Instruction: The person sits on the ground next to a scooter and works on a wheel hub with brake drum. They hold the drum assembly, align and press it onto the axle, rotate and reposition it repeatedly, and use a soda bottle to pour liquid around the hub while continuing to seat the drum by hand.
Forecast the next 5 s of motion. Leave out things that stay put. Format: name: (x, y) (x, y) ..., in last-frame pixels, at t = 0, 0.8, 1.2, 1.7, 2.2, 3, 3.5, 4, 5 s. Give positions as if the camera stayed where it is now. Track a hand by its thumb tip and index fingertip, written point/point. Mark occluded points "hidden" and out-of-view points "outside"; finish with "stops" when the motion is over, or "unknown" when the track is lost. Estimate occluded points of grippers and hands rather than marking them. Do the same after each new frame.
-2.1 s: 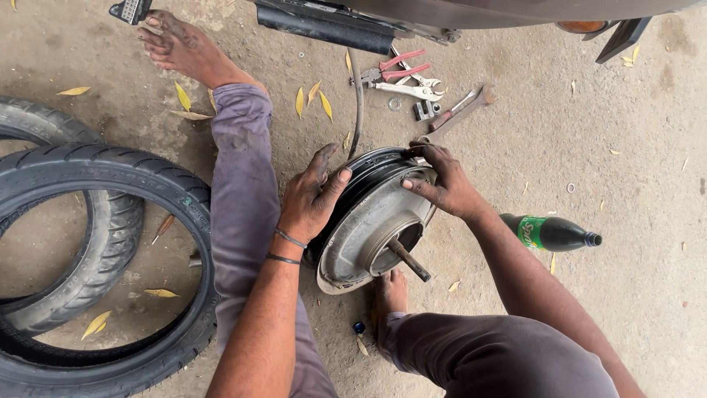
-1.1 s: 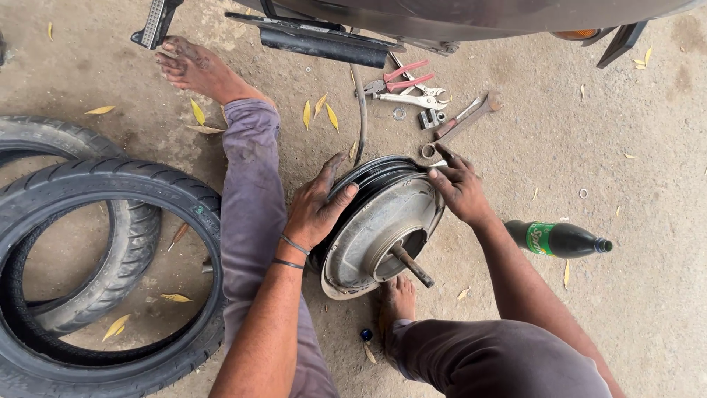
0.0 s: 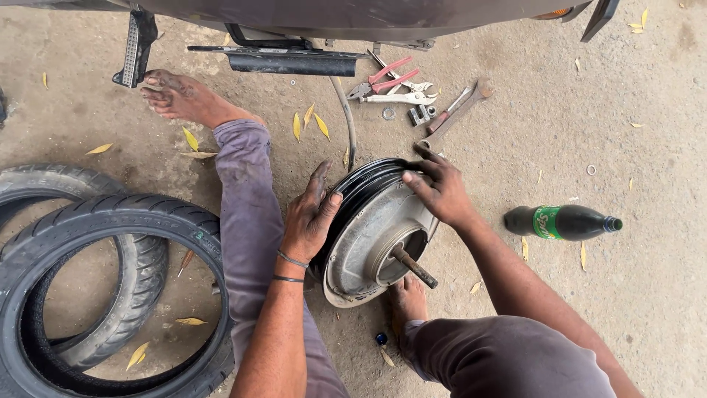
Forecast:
left hand: (338, 191)/(325, 157) (332, 192)/(323, 163) (327, 190)/(323, 162) (327, 190)/(322, 159) (315, 187)/(318, 160) stops
right hand: (402, 177)/(402, 163) (424, 154)/(413, 159) (365, 202)/(371, 157) (383, 212)/(391, 172) (346, 256)/(346, 202) (347, 243)/(349, 201) (341, 256)/(339, 205) (440, 161)/(420, 169) (359, 209)/(363, 187)

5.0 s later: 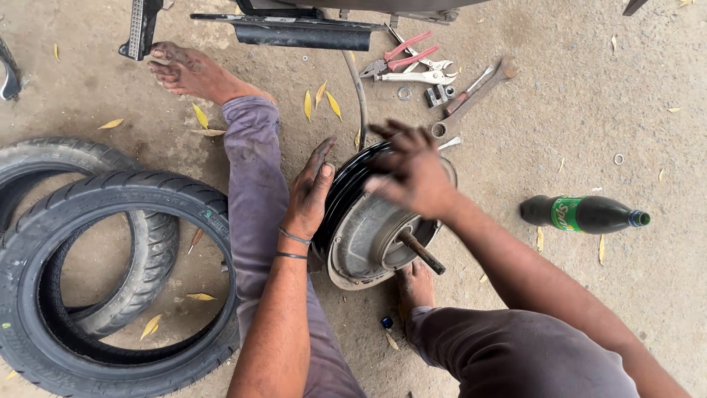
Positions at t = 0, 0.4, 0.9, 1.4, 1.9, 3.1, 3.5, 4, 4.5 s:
scooter wheel hub with black rim: (383, 214) (380, 214) (384, 213) (382, 210) (380, 205) (388, 207) (396, 186) (394, 178) (396, 201)
left hand: (325, 165)/(329, 138) (329, 165)/(329, 140) (329, 166)/(331, 140) (336, 144)/(333, 121) (343, 147)/(340, 124) (332, 151)/(326, 169) (336, 155)/(339, 189) (329, 151)/(338, 166) (378, 158)/(362, 157)
right hand: (366, 192)/(371, 169) (371, 205)/(381, 177) (450, 139)/(434, 150) (379, 166)/(375, 142) (406, 136)/(416, 148) (371, 182)/(382, 139) (409, 131)/(408, 111) (382, 141)/(389, 120) (440, 159)/(444, 119)

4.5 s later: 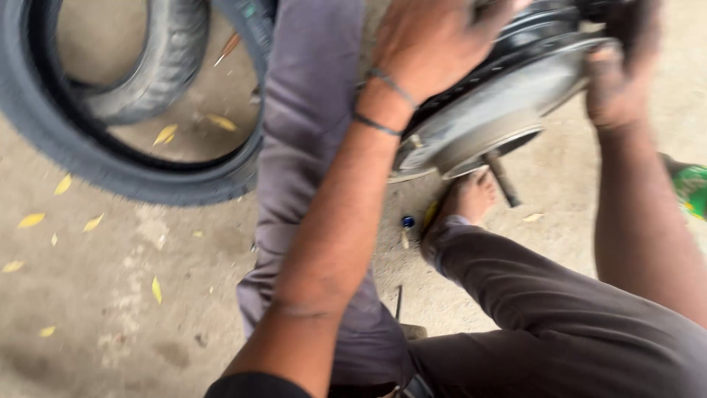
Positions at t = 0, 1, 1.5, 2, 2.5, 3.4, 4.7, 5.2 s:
scooter wheel hub with black rim: (497, 88) (501, 114) (556, 154) (542, 137) (518, 115) (503, 111) (504, 114) (494, 108)
green Sprite bottle: (689, 188) (653, 239) (705, 169) outside outside stops
left hand: (529, 2)/outside (536, 82)/(444, 63) (621, 97)/(530, 113) (599, 65)/(500, 102) (572, 40)/(495, 82) (542, 4)/outside (527, 14)/outside outside
right hand: (593, 49)/outside (700, 292)/(674, 289) outside outside (613, 83)/(603, 38) (557, 100)/(569, 29) (532, 113)/(559, 53) (470, 166)/(491, 90)

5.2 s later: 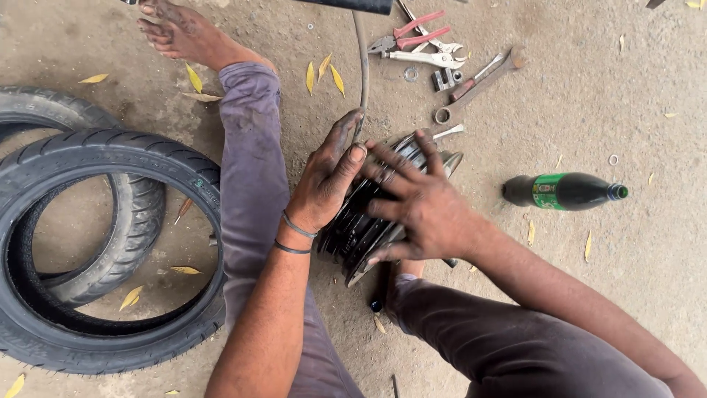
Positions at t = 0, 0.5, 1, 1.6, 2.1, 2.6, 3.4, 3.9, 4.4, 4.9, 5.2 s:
right hand: (383, 249)/(379, 195) (389, 211)/(389, 169) (377, 241)/(378, 196) (364, 238)/(361, 179) (457, 127)/(438, 136) (418, 164)/(411, 136) (425, 186)/(411, 167) (426, 164)/(408, 146) (431, 149)/(419, 143) (392, 212)/(386, 175) (416, 177)/(408, 142)

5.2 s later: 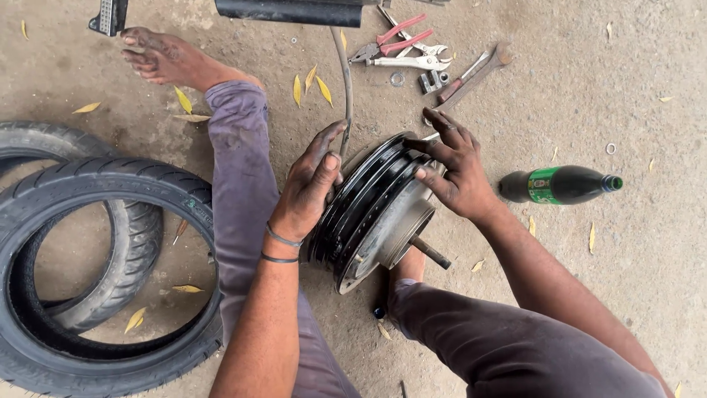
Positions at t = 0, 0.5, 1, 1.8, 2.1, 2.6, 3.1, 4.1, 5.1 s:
scooter wheel hub with black rim: (371, 211) (356, 212) (356, 211) (376, 226) (401, 226) (440, 235) (449, 233) (442, 230) (436, 219)
green Sprite bottle: (557, 185) (557, 185) (557, 185) (557, 185) (557, 185) (550, 186) (573, 229) (584, 193) (584, 193)
left hand: (332, 158)/(341, 123) (325, 146)/(339, 115) (322, 151)/(337, 118) (374, 176)/(369, 135) (403, 203)/(382, 153) (446, 228)/(426, 171) (454, 228)/(438, 168) (470, 174)/(439, 160) (403, 227)/(385, 201)
right hand: (401, 184)/(394, 149) (359, 240)/(361, 192) (366, 240)/(363, 195) (401, 228)/(415, 199) (501, 191)/(512, 184) (583, 185)/(596, 191) (631, 241)/(621, 258) (530, 224)/(533, 208) (473, 266)/(487, 219)

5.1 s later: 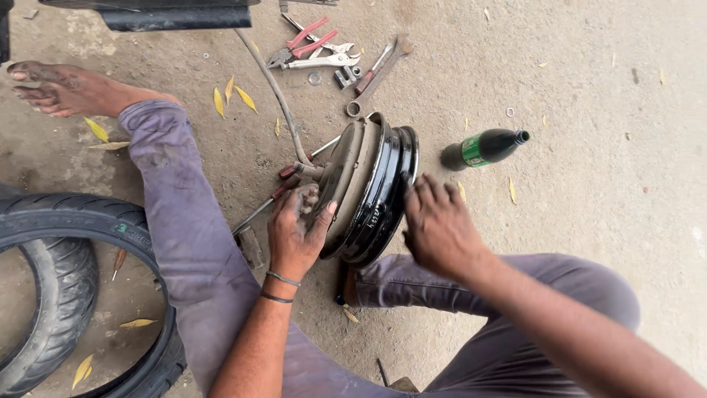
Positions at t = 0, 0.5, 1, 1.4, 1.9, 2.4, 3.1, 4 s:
left hand: (336, 201)/(317, 183) (354, 195)/(328, 170) (354, 197)/(328, 174) (353, 195)/(328, 173) (355, 194)/(328, 174) (353, 192)/(327, 176) (348, 195)/(323, 177) (359, 194)/(328, 171)
right hand: (409, 226)/(411, 181) (403, 224)/(399, 176) (400, 218)/(389, 160) (407, 145)/(399, 125) (411, 179)/(404, 128) (409, 181)/(394, 128) (398, 156)/(387, 123) (387, 253)/(401, 193)

